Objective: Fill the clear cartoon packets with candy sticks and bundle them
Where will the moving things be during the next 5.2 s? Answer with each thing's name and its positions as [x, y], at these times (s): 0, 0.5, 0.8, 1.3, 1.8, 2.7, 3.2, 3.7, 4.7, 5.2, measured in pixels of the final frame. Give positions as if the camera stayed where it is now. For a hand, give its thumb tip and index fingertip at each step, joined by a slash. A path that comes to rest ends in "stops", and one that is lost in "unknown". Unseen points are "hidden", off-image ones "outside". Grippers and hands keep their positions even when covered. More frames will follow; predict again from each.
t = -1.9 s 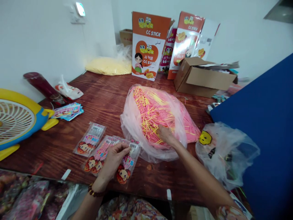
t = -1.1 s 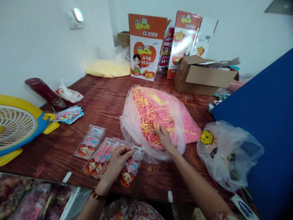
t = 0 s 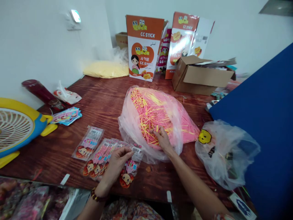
clear cartoon packet: [130, 167] [130, 169] [130, 169] [130, 169] [132, 168] [139, 157] [141, 157] [145, 145] [138, 136] [139, 139]
bunch of pink and yellow candy sticks: [158, 130] [156, 131] [157, 131] [157, 131] [158, 129] [165, 125] [159, 129] [152, 131] [140, 133] [140, 135]
left hand: [134, 152]/[132, 156] [134, 152]/[132, 157] [134, 152]/[132, 156] [135, 152]/[132, 156] [137, 152]/[135, 155] [146, 141]/[142, 148] [148, 139]/[146, 145] [150, 133]/[151, 133] [141, 125]/[144, 130] [146, 133]/[145, 134]
right hand: [154, 131]/[155, 130] [152, 131]/[152, 131] [152, 132]/[151, 131] [154, 129]/[152, 129] [155, 129]/[154, 129] [166, 119]/[164, 118] [157, 125]/[153, 125] [154, 126]/[147, 121] [147, 126]/[146, 126] [147, 125]/[148, 126]

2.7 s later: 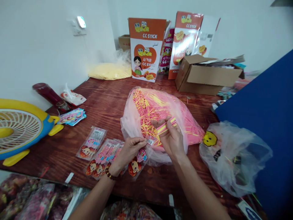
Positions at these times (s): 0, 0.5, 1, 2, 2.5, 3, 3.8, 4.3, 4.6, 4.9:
clear cartoon packet: [140, 159] [142, 159] [145, 147] [139, 138] [140, 141] [139, 142] [138, 144] [139, 144] [138, 143] [134, 145]
bunch of pink and yellow candy sticks: [166, 127] [160, 131] [153, 133] [140, 134] [141, 137] [141, 138] [140, 141] [141, 139] [139, 138] [136, 141]
left hand: [147, 143]/[143, 150] [149, 141]/[147, 147] [151, 134]/[152, 135] [142, 127]/[145, 132] [147, 135]/[146, 135] [147, 138]/[146, 137] [146, 139]/[142, 143] [148, 140]/[146, 140] [143, 137]/[144, 134] [141, 139]/[141, 138]
right hand: [167, 121]/[166, 120] [158, 127]/[154, 127] [155, 128]/[148, 123] [148, 128]/[147, 128] [148, 127]/[149, 127] [148, 126]/[149, 125] [149, 129]/[149, 133] [147, 123]/[148, 125] [154, 113]/[156, 115] [138, 131]/[142, 133]

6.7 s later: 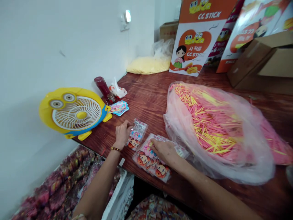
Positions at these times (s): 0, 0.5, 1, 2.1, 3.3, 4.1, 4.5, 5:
clear cartoon packet: [136, 135] [168, 162] [214, 192] [210, 198] [211, 205] [210, 205] [209, 206] [207, 193]
left hand: [132, 126]/[131, 126] [174, 149]/[170, 149] [221, 177]/[213, 180] [215, 182]/[215, 191] [214, 187]/[214, 195] [214, 187]/[214, 194] [212, 187]/[212, 194] [208, 179]/[206, 180]
right hand: [152, 146]/[153, 144] [181, 146]/[181, 149] [229, 175]/[240, 184] [218, 130]/[215, 126] [223, 131]/[219, 131] [216, 148]/[213, 150] [217, 144]/[215, 146] [219, 145]/[216, 142]

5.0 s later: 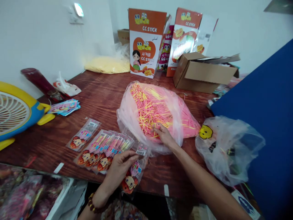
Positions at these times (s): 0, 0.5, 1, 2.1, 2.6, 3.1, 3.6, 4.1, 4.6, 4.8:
clear cartoon packet: [135, 169] [134, 162] [132, 158] [148, 152] [156, 151] [159, 152] [161, 152] [174, 154] [180, 157] [181, 159]
bunch of pink and yellow candy sticks: [157, 127] [157, 123] [146, 127] [156, 126] [161, 128] [166, 129] [173, 129] [179, 130] stops
left hand: [138, 157]/[139, 159] [139, 147]/[142, 151] [137, 146]/[139, 148] [148, 144]/[152, 141] [155, 146]/[161, 142] [161, 142]/[165, 142] [164, 141]/[165, 141] [169, 146]/[171, 141] [175, 150]/[178, 145] [179, 148]/[180, 145]
right hand: [154, 128]/[153, 127] [158, 119]/[158, 117] [144, 124]/[143, 122] [157, 123]/[155, 120] [164, 125]/[163, 122] [166, 127]/[163, 125] [174, 126]/[171, 125] [184, 126]/[180, 124] stops

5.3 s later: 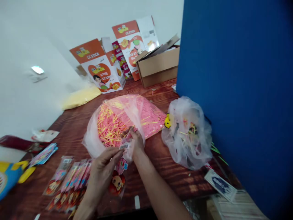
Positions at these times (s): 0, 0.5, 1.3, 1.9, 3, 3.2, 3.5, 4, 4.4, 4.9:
clear cartoon packet: [120, 171] [159, 168] [103, 203] [101, 197] [104, 198] [104, 197] [103, 197] [100, 182] [98, 182] [94, 173]
bunch of pink and yellow candy sticks: [129, 134] [124, 137] hidden hidden [119, 136] [118, 137] [119, 138] [91, 143] [76, 152] [73, 158]
left hand: [125, 152]/[128, 149] [161, 150]/[164, 154] [87, 188]/[91, 191] [82, 185]/[88, 184] [87, 187]/[93, 184] [88, 187]/[93, 183] [88, 186]/[93, 183] [85, 172]/[91, 171] [81, 170]/[87, 169] [80, 165]/[87, 163]
right hand: [130, 128]/[130, 129] [121, 133]/[122, 132] [122, 126]/[118, 126] [127, 125]/[128, 125] [113, 138]/[118, 136] [112, 138]/[116, 138] [114, 140]/[117, 138] [88, 138]/[91, 136] [75, 149]/[76, 148] [72, 157]/[71, 150]

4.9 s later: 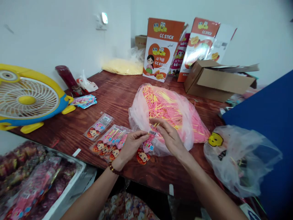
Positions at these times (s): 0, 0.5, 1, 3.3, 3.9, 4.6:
clear cartoon packet: [146, 147] [146, 144] [142, 142] [108, 141] stops
clear cartoon packet: [99, 127] [99, 127] [99, 127] [100, 126] [121, 142] [135, 166]
bunch of pink and yellow candy sticks: [155, 128] [150, 136] [144, 137] hidden hidden hidden
left hand: [150, 136]/[150, 136] [147, 133]/[149, 133] [148, 137]/[148, 136] [98, 119]/[100, 119] [128, 130]/[126, 131] [145, 149]/[141, 157]
right hand: [156, 127]/[152, 119] [157, 132]/[157, 134] [154, 125]/[155, 127] [168, 128]/[167, 128] [139, 129]/[138, 125] [159, 127]/[159, 135]

